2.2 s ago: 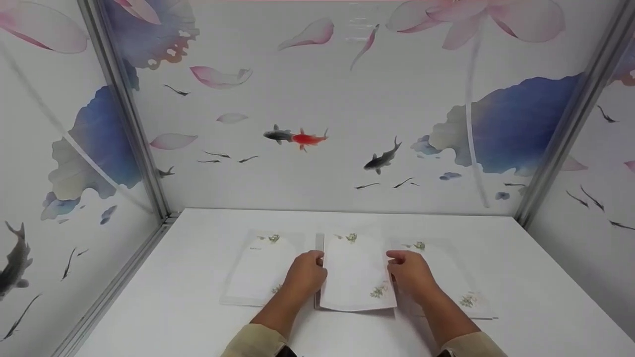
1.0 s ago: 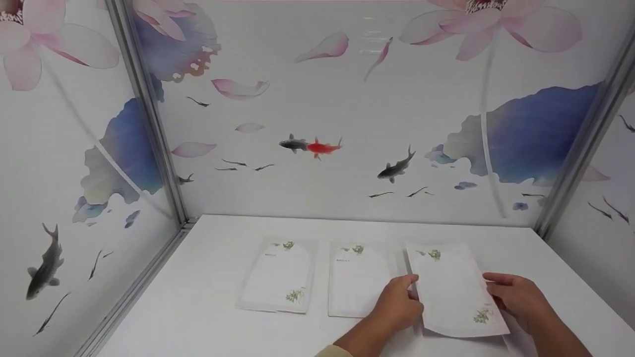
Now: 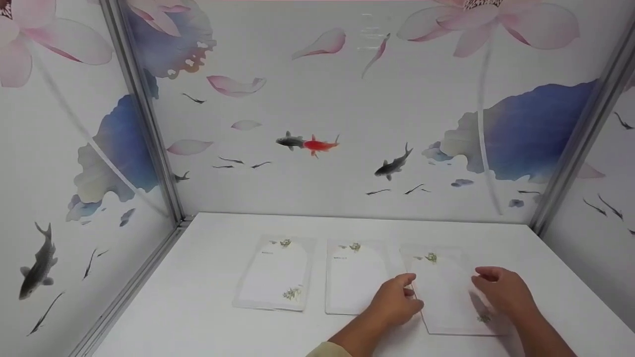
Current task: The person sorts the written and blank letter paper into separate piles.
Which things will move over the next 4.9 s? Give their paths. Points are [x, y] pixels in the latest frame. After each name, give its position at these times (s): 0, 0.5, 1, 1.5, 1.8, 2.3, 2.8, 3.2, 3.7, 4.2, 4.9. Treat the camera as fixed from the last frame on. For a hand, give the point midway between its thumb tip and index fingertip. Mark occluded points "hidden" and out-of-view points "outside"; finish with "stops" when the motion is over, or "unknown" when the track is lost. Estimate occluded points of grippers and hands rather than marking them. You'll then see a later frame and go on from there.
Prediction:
written floral letter paper: [360, 277] [360, 277] [360, 277] [360, 277] [360, 277] [362, 277] [362, 274] [362, 274] [363, 277] [363, 272] [329, 266]
left hand: [424, 290] [390, 269] [342, 256] [345, 267] [353, 285] [352, 293] [351, 290] [351, 288] [344, 273] [335, 266] [304, 258]
right hand: [476, 273] [439, 265] [394, 259] [382, 266] [380, 287] [383, 297] [384, 292] [384, 293] [395, 268] [399, 265] [367, 260]

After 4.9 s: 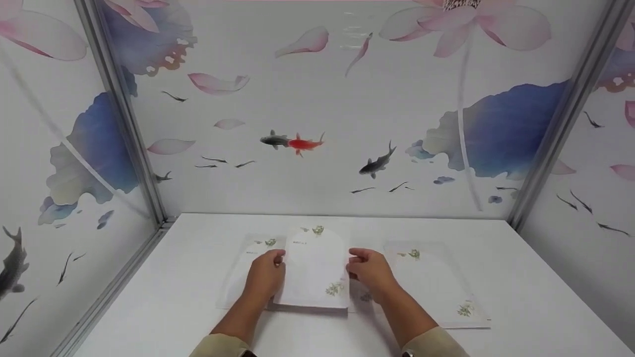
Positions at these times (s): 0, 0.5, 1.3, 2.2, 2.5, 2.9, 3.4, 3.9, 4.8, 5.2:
written floral letter paper: [315, 265] [279, 269] [264, 272] stops
written floral letter paper: [354, 278] [354, 278] [354, 278] [354, 278] [354, 278] [354, 278] [354, 278] [347, 271] [349, 272] [347, 264]
left hand: [289, 257] [255, 259] [237, 264] [292, 248] [317, 248] [328, 252] [342, 289] [342, 287] [325, 266] [320, 264]
right hand: [352, 257] [316, 261] [293, 271] [334, 256] [369, 253] [377, 256] [370, 292] [369, 289] [380, 267] [381, 264]

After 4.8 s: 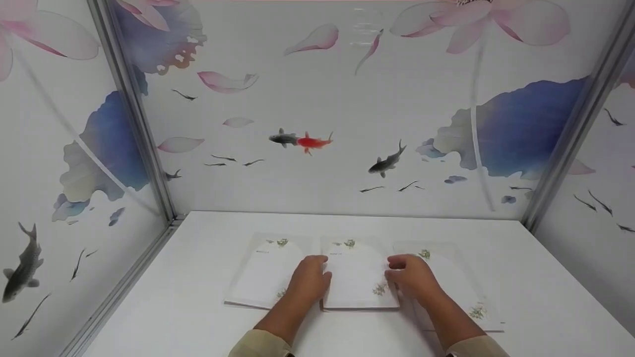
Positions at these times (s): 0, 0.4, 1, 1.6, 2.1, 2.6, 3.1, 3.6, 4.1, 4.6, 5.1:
written floral letter paper: [358, 272] [356, 264] [338, 259] [296, 259] [278, 266] [275, 270] [276, 271] [271, 272] stops
left hand: [333, 266] [329, 263] [313, 252] [272, 254] [255, 257] [250, 263] [251, 261] [279, 252] [323, 251] [345, 258] [350, 286]
right hand: [390, 267] [391, 265] [375, 258] [332, 258] [305, 269] [298, 275] [304, 272] [327, 265] [376, 259] [381, 266] [375, 287]

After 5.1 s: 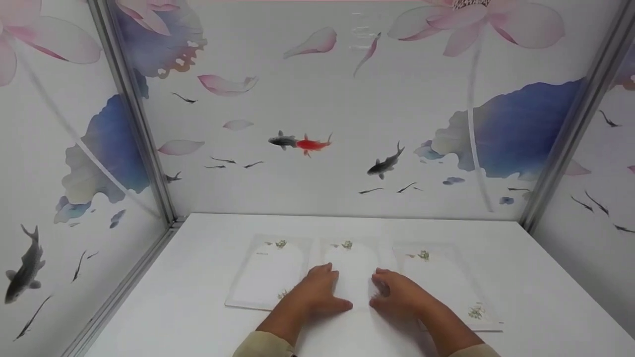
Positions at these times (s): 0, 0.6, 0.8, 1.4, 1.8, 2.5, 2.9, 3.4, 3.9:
blank floral letter paper: [355, 274] [356, 272] [356, 272] [356, 275] [357, 272] [398, 270] [435, 279] [446, 285] [447, 287]
left hand: [349, 287] [349, 286] [348, 285] [337, 271] [330, 270] [368, 272] [405, 283] [414, 288] [412, 283]
right hand: [374, 288] [375, 288] [375, 289] [385, 273] [393, 273] [437, 270] [474, 278] [485, 285] [478, 275]

